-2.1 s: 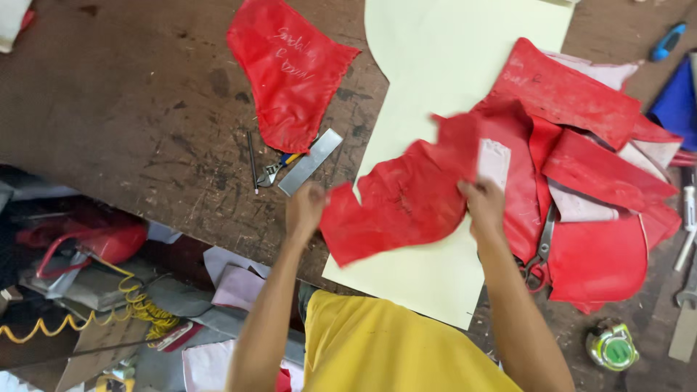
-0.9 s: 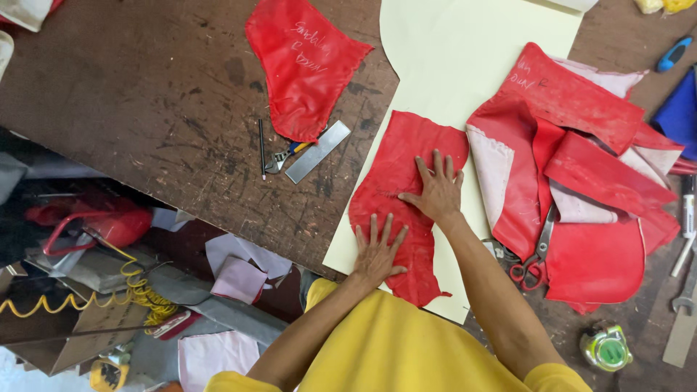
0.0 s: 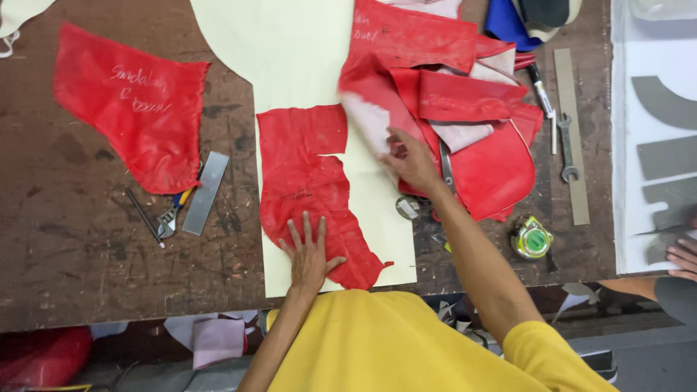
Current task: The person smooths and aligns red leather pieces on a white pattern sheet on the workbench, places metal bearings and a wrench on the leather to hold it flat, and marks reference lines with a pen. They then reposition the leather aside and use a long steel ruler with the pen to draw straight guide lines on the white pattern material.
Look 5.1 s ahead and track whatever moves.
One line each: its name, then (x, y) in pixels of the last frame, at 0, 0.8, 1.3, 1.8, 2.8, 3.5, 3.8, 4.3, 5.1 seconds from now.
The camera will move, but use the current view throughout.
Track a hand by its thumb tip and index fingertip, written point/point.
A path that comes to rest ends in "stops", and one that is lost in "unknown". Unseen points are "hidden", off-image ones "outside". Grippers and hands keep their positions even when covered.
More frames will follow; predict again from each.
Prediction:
rectangular red leather piece: (379, 109) (383, 132) (383, 132) (383, 132) (428, 108) (422, 99) (373, 121) (367, 123) (487, 71)
long red leather strip: (468, 100) (542, 50) (519, 35) (478, 56) (488, 78) stops
right hand: (381, 154)/(391, 126) outside/(652, 1) outside (570, 22)/outside (466, 140)/(463, 135) (452, 147)/(469, 137) (406, 164)/(416, 153) (391, 191)/(403, 167) (527, 86)/(516, 80)

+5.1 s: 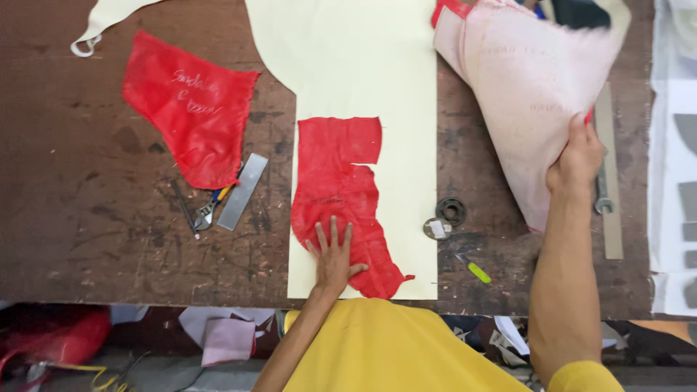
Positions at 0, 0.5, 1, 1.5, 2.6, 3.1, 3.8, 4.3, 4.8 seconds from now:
notched red leather piece: (339, 201) (339, 201) (339, 201) (339, 201) (339, 201) (339, 201) (299, 206) (271, 192) (187, 145)
rectangular red leather piece: (534, 98) (580, 70) (494, 118) (317, 153) (329, 177) (360, 187) (365, 191) (357, 195) (358, 198)
left hand: (368, 270)/(347, 223) (369, 271)/(349, 224) (406, 266)/(368, 205) (335, 209)/(322, 193) (307, 236)/(292, 217) (308, 221)/(304, 209) (304, 225)/(291, 214) (243, 173)/(230, 175) (133, 125)/(94, 115)
right hand: (577, 114)/(565, 108) outside (563, 70)/(566, 30) (298, 189)/(304, 141) (409, 196)/(414, 191) (413, 259)/(417, 249) (414, 270)/(418, 263) stops

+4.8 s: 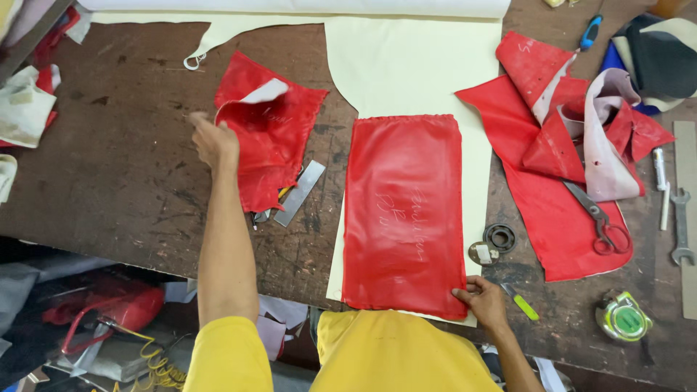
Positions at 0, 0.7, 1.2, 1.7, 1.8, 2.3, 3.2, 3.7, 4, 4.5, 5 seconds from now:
notched red leather piece: (259, 147) (235, 168) stops
rectangular red leather piece: (404, 215) (403, 207) (404, 207) (404, 207) (404, 206) (400, 214) (395, 228) (398, 214) (399, 204) (361, 171) (393, 137)
left hand: (223, 125)/(197, 113) (353, 237)/(342, 225) (350, 238)/(337, 229) (346, 233)/(335, 228) (345, 231)/(334, 228) (344, 243)/(329, 234) (338, 292)/(323, 282) (339, 289)/(323, 279) (330, 272)/(325, 267) (277, 172)/(272, 166) (381, 48)/(391, 24)
right hand: (454, 291)/(458, 284) (446, 291)/(451, 293) (450, 291)/(459, 291) (447, 290)/(457, 293) (446, 290)/(456, 293) (445, 292)/(457, 295) (435, 322)/(449, 326) (437, 318)/(452, 323) (440, 300)/(453, 309) (453, 135)/(462, 119) (398, 240)/(400, 241)

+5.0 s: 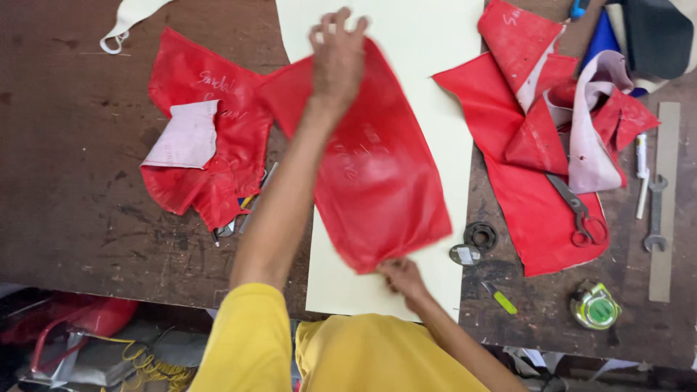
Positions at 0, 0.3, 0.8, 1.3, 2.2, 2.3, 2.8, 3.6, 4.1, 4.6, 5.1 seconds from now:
rectangular red leather piece: (368, 158) (383, 184) (382, 225) (380, 238) (362, 226) (361, 227) (352, 234) (352, 225) (347, 226) (343, 231) (345, 220)
left hand: (348, 56)/(358, 26) (401, 228)/(397, 191) (391, 299)/(390, 252) (328, 312)/(310, 303) (307, 319)/(297, 315) (303, 319)/(296, 314) (290, 319)/(283, 314) (291, 313)/(290, 305) (287, 315)/(279, 302) (307, 315)/(312, 264) (307, 317)/(307, 263)
right hand: (380, 262)/(382, 263) (360, 291)/(365, 301) (402, 294)/(404, 271) (420, 322)/(442, 299) (398, 321)/(413, 323) (401, 320)/(413, 323) (394, 324)/(407, 328) (395, 328)/(406, 322) (389, 330)/(405, 320) (352, 318)/(372, 292) (361, 317)/(378, 290)

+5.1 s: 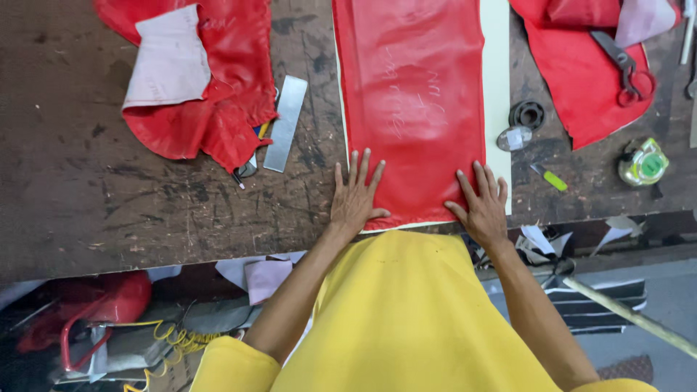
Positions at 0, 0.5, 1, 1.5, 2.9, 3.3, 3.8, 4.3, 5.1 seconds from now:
flat rectangular metal plate: (285, 124) (285, 124) (293, 107) (293, 108) (425, 210) (427, 209) (424, 200) stops
ring-shaped ball bearing: (527, 114) (527, 114) (527, 114) (527, 114) (527, 114) (527, 114) (523, 110) (439, 86) outside
left hand: (389, 218)/(382, 160) (389, 219)/(382, 160) (298, 144)/(279, 128) (290, 131)/(282, 123) (419, 210)/(421, 202) (421, 208)/(417, 193) (426, 141)/(418, 81) (426, 127)/(418, 86) (426, 118)/(426, 83)
right hand: (446, 204)/(460, 172) (447, 204)/(460, 172) (447, 204)/(461, 173) (446, 204)/(461, 172) (473, 215)/(489, 189) (513, 176)/(523, 164) (507, 104)/(542, 90) (433, 84)/(443, 40) outside

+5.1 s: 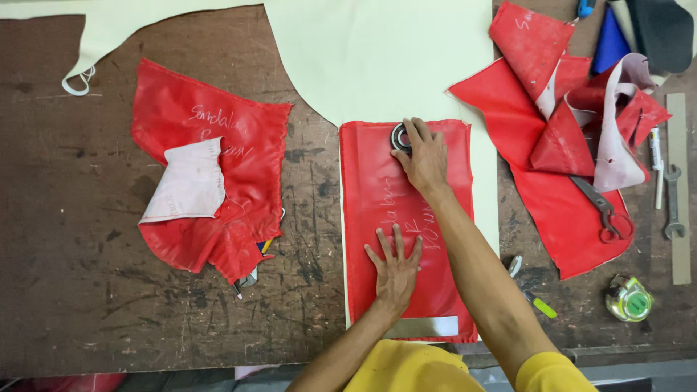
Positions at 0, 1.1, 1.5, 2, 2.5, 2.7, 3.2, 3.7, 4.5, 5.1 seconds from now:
round metal disc weight: (515, 266) hidden hidden (507, 280) (410, 200) (370, 156) (354, 135) stops
left hand: (417, 267)/(418, 236) (419, 267)/(418, 237) (388, 220)/(386, 193) (370, 175)/(356, 137) (350, 162)/(338, 137) (343, 156)/(332, 133) (338, 154)/(330, 134) (339, 155)/(328, 136) (341, 156)/(334, 135) (341, 157)/(334, 136)
right hand: (392, 153)/(405, 117) (460, 125)/(469, 126) (470, 139)/(481, 135) (492, 282)/(517, 267) (400, 207)/(414, 200) (359, 169)/(370, 153) (353, 140)/(356, 125) (445, 125)/(462, 121) (445, 123)/(465, 116) (403, 152)/(428, 124)

